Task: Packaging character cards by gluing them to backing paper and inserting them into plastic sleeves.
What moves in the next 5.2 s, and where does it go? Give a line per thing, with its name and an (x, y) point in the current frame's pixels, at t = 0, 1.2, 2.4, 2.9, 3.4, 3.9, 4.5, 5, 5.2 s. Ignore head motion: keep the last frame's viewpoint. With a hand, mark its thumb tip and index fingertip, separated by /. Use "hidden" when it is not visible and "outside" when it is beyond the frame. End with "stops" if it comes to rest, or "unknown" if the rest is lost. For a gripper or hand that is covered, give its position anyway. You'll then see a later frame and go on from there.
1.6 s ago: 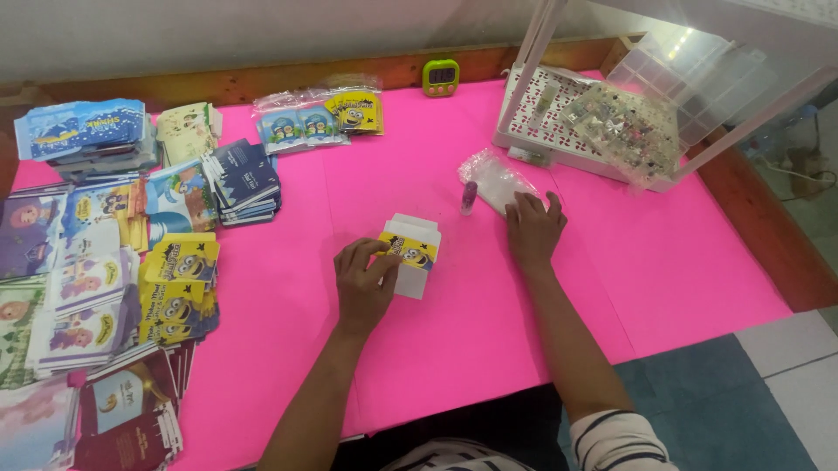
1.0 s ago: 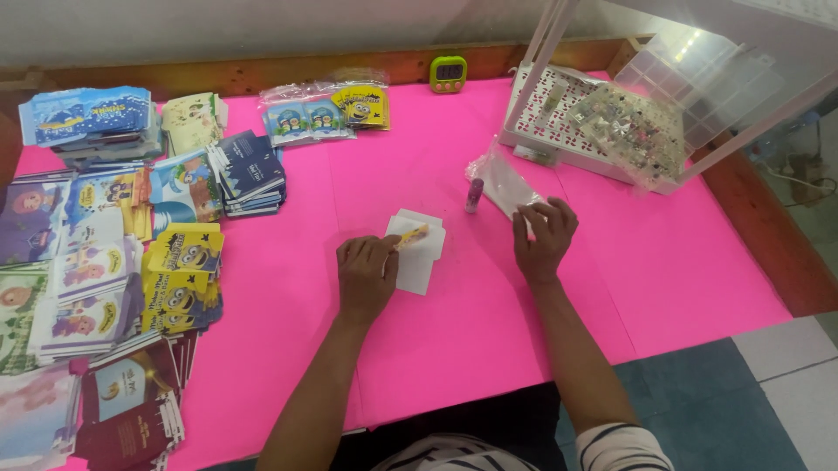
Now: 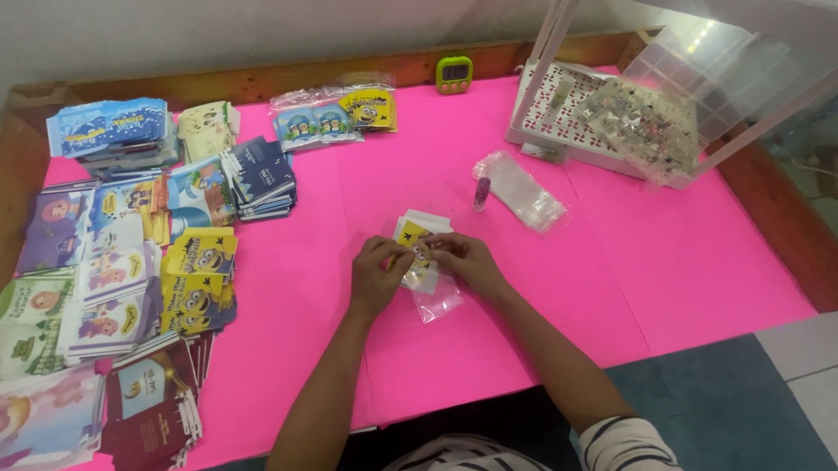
yellow Minion card: (414, 239) (391, 233) (408, 241) (412, 254) (402, 259) (408, 263) (408, 273) (410, 246) (414, 255)
clear plastic sleeve: (431, 285) (447, 296) (456, 295) (458, 293) (459, 294) (460, 295) (464, 296) (450, 282) (447, 284)
left hand: (411, 255)/(408, 253) (380, 246)/(384, 247) (395, 254)/(400, 258) (383, 250)/(362, 221) (400, 249)/(394, 250) (402, 255)/(394, 254) (409, 262)/(405, 237) (403, 246)/(386, 217) (402, 250)/(400, 229)
right hand: (421, 253)/(418, 237) (433, 264)/(433, 253) (429, 262)/(426, 257) (436, 260)/(435, 259) (428, 260)/(427, 257) (432, 266)/(429, 260) (434, 266)/(426, 260) (435, 246)/(434, 240) (437, 254)/(434, 235)

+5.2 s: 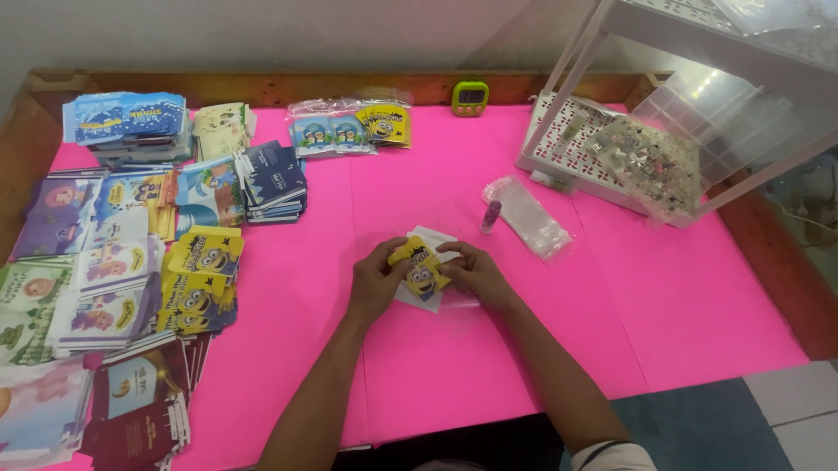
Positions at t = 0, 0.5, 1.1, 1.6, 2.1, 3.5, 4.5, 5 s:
yellow Minion card: (419, 270) (434, 270) (440, 290) (442, 299) (435, 284) (422, 284) (423, 281) (401, 257)
clear plastic sleeve: (449, 301) (443, 285) (445, 300) (446, 306) (438, 292) (422, 284) (423, 278) (396, 249)
left hand: (407, 263)/(406, 242) (407, 262)/(414, 249) (419, 276)/(418, 270) (421, 278)/(423, 271) (411, 265)/(412, 262) (402, 254)/(406, 257) (420, 270)/(417, 251) (384, 249)/(351, 220)
right hand: (441, 270)/(439, 250) (443, 270)/(446, 232) (439, 272)/(441, 255) (435, 274)/(440, 268) (432, 284)/(428, 253) (425, 294)/(422, 247) (428, 291)/(425, 247) (430, 271)/(422, 265)

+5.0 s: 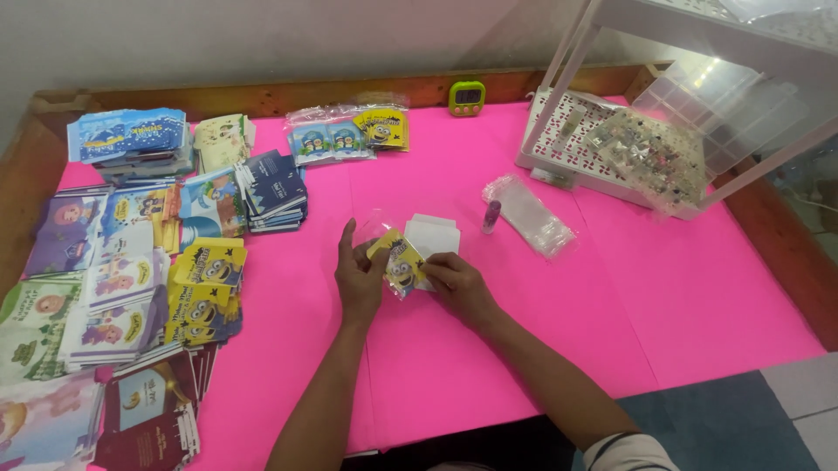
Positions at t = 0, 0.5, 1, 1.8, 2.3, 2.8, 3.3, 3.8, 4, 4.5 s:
yellow Minion card: (399, 262) (422, 225) (431, 171) (426, 130) (430, 142) stops
clear plastic sleeve: (394, 254) (423, 220) (432, 166) (425, 125) (430, 139) stops
white backing paper: (429, 247) (429, 247) (429, 247) (429, 247) (429, 247) (424, 262) stops
purple glue stick: (491, 217) (491, 217) (491, 217) (491, 217) (491, 217) (491, 217) (491, 217) (480, 213) (458, 216) (454, 231)
left hand: (383, 254)/(348, 226) (374, 248)/(335, 224) (363, 245)/(336, 223) (362, 242)/(348, 222) (369, 244)/(361, 225) (387, 255)/(387, 243) (411, 262)/(398, 236) (410, 260)/(406, 245) (407, 261)/(406, 251) (414, 265)/(425, 262)
right hand: (429, 274)/(421, 268) (432, 246)/(427, 241) (433, 192)/(432, 192) (426, 164)/(429, 146) (422, 169)/(434, 141) (442, 247)/(432, 224) (476, 226)/(516, 196) (468, 215)/(479, 199) (461, 228)/(460, 199) (452, 237)/(460, 216)

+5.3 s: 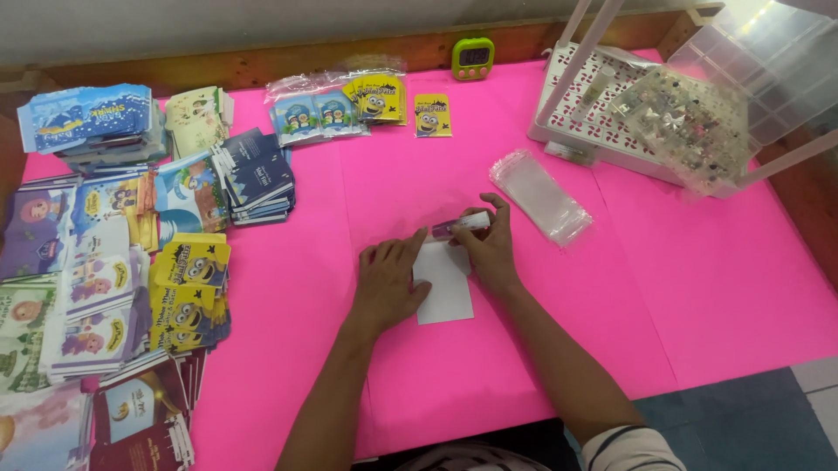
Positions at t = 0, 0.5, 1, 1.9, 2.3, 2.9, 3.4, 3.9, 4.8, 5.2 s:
purple glue stick: (461, 225) (443, 221) (426, 227) (432, 226) (443, 226) (460, 224) (460, 225) (432, 251) (412, 268) (412, 263)
left hand: (423, 281)/(424, 232) (423, 285)/(403, 221) (425, 287)/(405, 222) (424, 288)/(415, 230) (423, 287)/(415, 231) (422, 287)/(416, 232) (405, 273)/(399, 218) (388, 275)/(392, 214) (424, 312)/(411, 225) (424, 311)/(411, 225)
right hand: (455, 229)/(483, 198) (443, 230)/(458, 199) (423, 240)/(430, 212) (432, 238)/(432, 207) (443, 240)/(443, 208) (463, 239)/(460, 206) (461, 239)/(460, 205) (426, 266)/(428, 230) (418, 282)/(410, 250) (415, 277)/(409, 245)

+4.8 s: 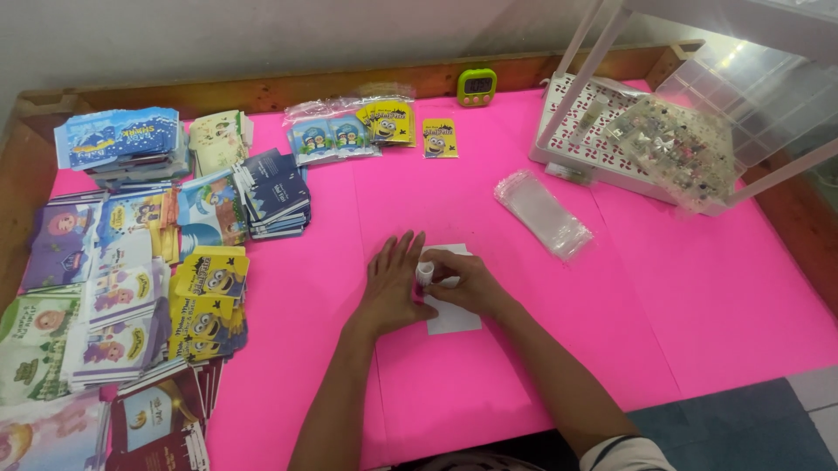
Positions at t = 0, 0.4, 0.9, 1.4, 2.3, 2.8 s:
purple glue stick: (423, 277) (423, 272) (422, 264) (422, 252) (428, 247) (440, 251)
right hand: (428, 291)/(421, 259) (426, 286)/(421, 255) (422, 277)/(418, 246) (419, 265)/(419, 234) (423, 257)/(428, 235) (447, 260)/(446, 242)

